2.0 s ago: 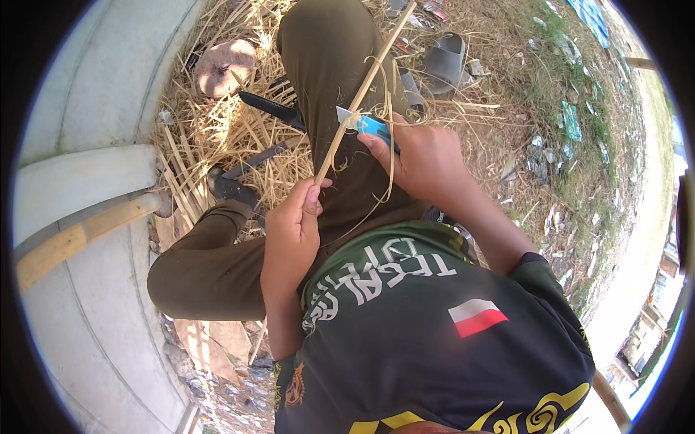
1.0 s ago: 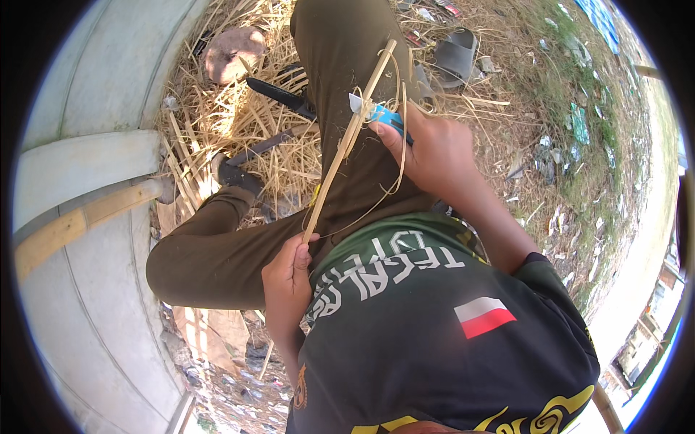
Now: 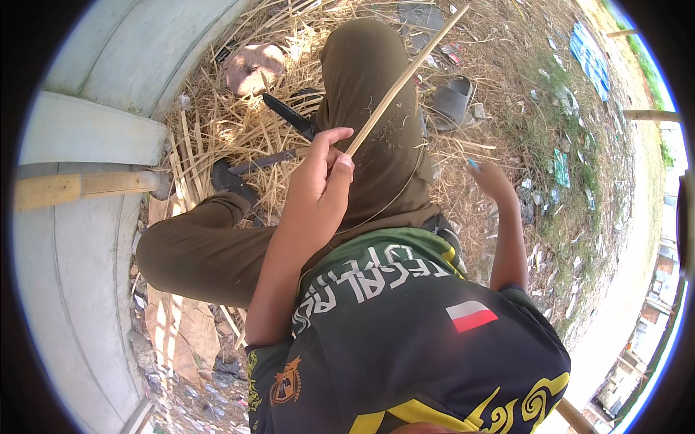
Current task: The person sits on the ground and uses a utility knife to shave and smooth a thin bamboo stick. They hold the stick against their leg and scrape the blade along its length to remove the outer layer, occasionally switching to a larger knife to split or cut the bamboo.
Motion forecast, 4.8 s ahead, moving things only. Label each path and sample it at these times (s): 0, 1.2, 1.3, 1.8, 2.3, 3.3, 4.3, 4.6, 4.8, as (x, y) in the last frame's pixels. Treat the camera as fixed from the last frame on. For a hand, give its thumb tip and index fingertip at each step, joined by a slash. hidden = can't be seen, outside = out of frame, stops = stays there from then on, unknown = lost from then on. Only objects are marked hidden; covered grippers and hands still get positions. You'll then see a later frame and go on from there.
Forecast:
thin bamboo stick: (397, 87) (410, 91) (410, 92) (397, 105) (376, 139) (380, 122) (400, 109) (374, 142) (354, 166)
blue utility knife: (475, 165) (394, 154) (393, 153) (384, 162) (388, 156) (394, 141) stops
left hand: (346, 155)/(349, 138) (367, 165)/(357, 182) (368, 167)/(355, 183) (353, 186)/(337, 204) (321, 237)/(309, 250) (324, 209)/(316, 217) (360, 185)/(359, 198) (316, 241)/(316, 248) (295, 272)/(296, 275)
right hand: (469, 168)/(479, 174) (393, 167)/(417, 166) (389, 167)/(415, 166) (383, 174)/(406, 167) (383, 169)/(406, 163) (390, 153)/(417, 158) (386, 157)/(414, 164) (389, 153)/(415, 162) (386, 151)/(413, 160)

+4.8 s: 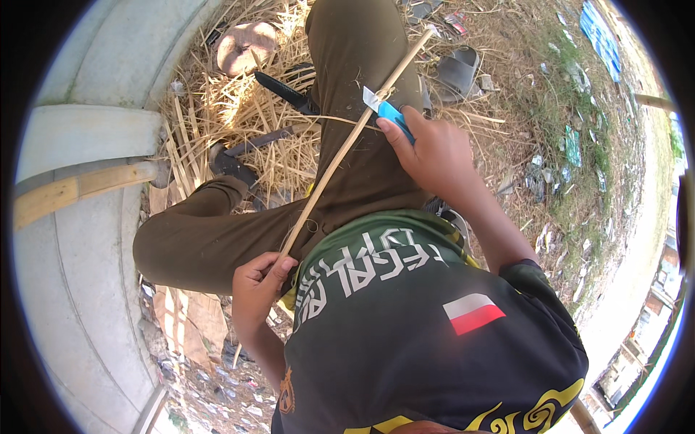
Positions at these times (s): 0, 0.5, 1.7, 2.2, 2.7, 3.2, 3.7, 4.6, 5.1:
thin bamboo stick: (349, 142) (308, 204) (406, 79) (370, 122) (329, 185) (198, 216) (300, 106) (311, 184) (209, 260)
blue utility knife: (388, 112) (385, 114) (395, 114) (391, 114) (391, 111) (403, 105) (404, 115) (390, 110) (390, 113)
left hand: (290, 259)/(292, 261) (257, 314)/(264, 313) (348, 149)/(342, 171) (303, 215)/(302, 230) (260, 294)/(266, 303) (218, 340)/(228, 346) (273, 231)/(275, 230) (259, 302)/(254, 306) (228, 360)/(224, 366)
right hand: (382, 126)/(413, 135) (382, 128)/(410, 135) (384, 129)/(415, 139) (383, 127)/(413, 137) (385, 123)/(413, 134) (397, 119)/(413, 130) (396, 127)/(413, 132) (384, 126)/(414, 137) (386, 126)/(407, 134)

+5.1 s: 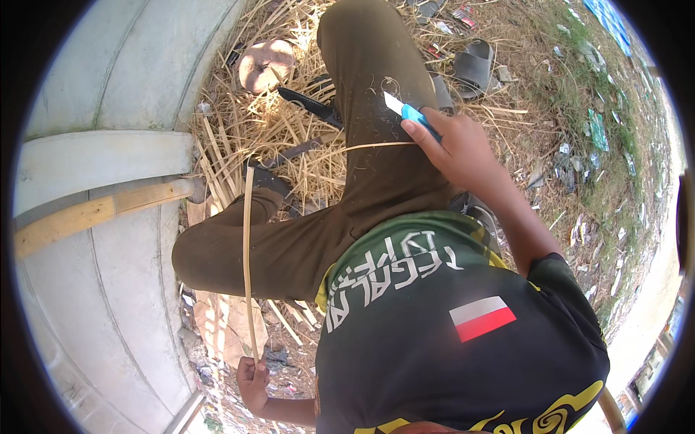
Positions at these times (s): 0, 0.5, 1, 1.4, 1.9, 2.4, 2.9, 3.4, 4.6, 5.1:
thin bamboo stick: (247, 264) (357, 188) (314, 187) (327, 187) (344, 200) (342, 199) (210, 272) (357, 186) (314, 218) (378, 68)
blue utility knife: (410, 114) (416, 117) (415, 116) (416, 116) (414, 115) (414, 113) (417, 112) (418, 116) (416, 107) (425, 93)
left hand: (261, 359)/(257, 364) (295, 286)/(289, 287) (276, 307)/(270, 309) (277, 304)/(272, 305) (281, 309)/(274, 311) (281, 313)/(274, 314) (244, 366)/(242, 368) (282, 283)/(275, 285) (268, 329)/(260, 330) (335, 165)/(329, 167)
right hand: (408, 127)/(430, 133) (412, 130)/(434, 137) (411, 129)/(435, 138) (412, 129)/(433, 137) (413, 126)/(432, 137) (411, 125)/(437, 137) (413, 122)/(434, 135) (413, 129)/(429, 131) (411, 119)/(438, 139) (422, 105)/(437, 118)

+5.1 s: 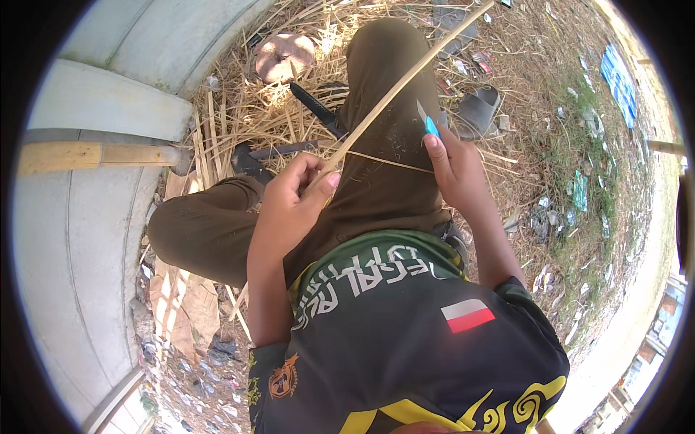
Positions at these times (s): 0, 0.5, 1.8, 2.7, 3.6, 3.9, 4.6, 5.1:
thin bamboo stick: (393, 92) (433, 94) (420, 104) (338, 207) (412, 110) (417, 117) (390, 142) (365, 160)
blue utility knife: (430, 126) (425, 129) (417, 136) (419, 127) (408, 143) (406, 146) (407, 141) (405, 138)
left hand: (332, 175)/(325, 175) (372, 168)/(366, 179) (365, 180)/(355, 199) (253, 321)/(259, 335) (374, 164)/(365, 183) (379, 163)/(362, 188) (336, 211)/(325, 234) (289, 269)/(281, 289)
right hand: (426, 136)/(434, 151) (420, 137)/(439, 154) (409, 148)/(436, 161) (411, 138)/(434, 157) (401, 156)/(431, 163) (399, 160)/(429, 166) (399, 153)/(429, 165) (396, 152)/(425, 164)

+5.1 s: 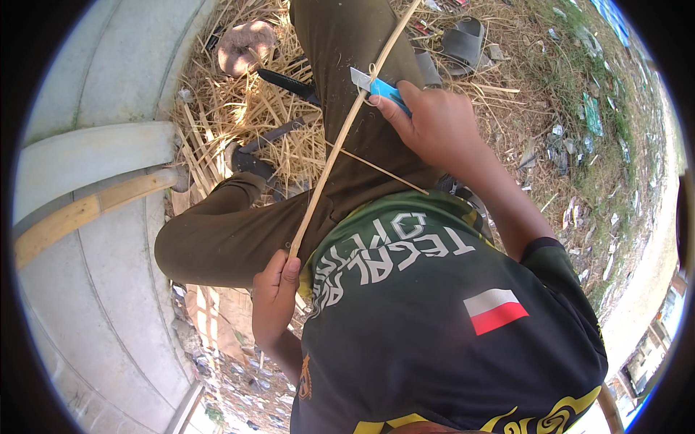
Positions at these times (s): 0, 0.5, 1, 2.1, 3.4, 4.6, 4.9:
thin bamboo stick: (347, 124) (280, 202) (345, 80) (368, 72) (338, 135) (346, 58) (388, 50)
blue utility knife: (381, 89) (395, 75) (388, 89) (386, 94) (380, 92) (392, 90) (386, 99)
left hand: (293, 258)/(292, 279) (253, 355)/(258, 366) (321, 168)/(316, 189) (347, 133)/(344, 161) (288, 293)/(290, 305) (314, 152)/(327, 166) (343, 122)/(354, 148)
right hand: (375, 107)/(413, 112) (387, 91)/(419, 108) (381, 106)/(418, 111) (378, 111)/(419, 114) (374, 108)/(411, 113) (386, 105)/(417, 113) (380, 115)/(417, 119)

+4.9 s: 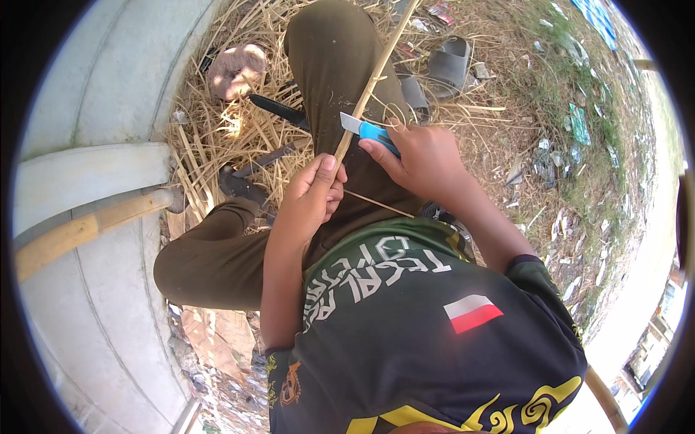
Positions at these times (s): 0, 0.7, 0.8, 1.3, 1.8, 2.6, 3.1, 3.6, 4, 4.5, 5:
thin bamboo stick: (371, 84) (361, 103) (359, 106) (348, 132) (332, 183) (192, 322) (304, 100) (361, 64) (359, 78) (350, 94) (340, 125)
blue utility knife: (370, 132) (369, 129) (368, 128) (366, 126) (374, 124) (401, 101) (448, 69) (379, 113) (369, 127) (366, 124) (360, 123)
left hand: (330, 156)/(341, 181) (321, 177)/(330, 201) (319, 182)/(327, 206) (301, 234)/(310, 253) (273, 319)/(281, 329) (248, 392)/(258, 392) (279, 211)/(292, 221) (333, 157)/(327, 172) (337, 158)/(329, 169) (333, 163)/(330, 176) (323, 207)/(319, 222)
right hand: (364, 149)/(400, 149) (362, 145)/(402, 149) (361, 147)/(400, 148) (360, 144)/(398, 147) (365, 139)/(394, 138) (388, 111)/(406, 129) (443, 82)/(423, 106) (377, 128)/(408, 126) (368, 142)/(398, 135) (361, 141)/(395, 137) (358, 133)/(393, 134)

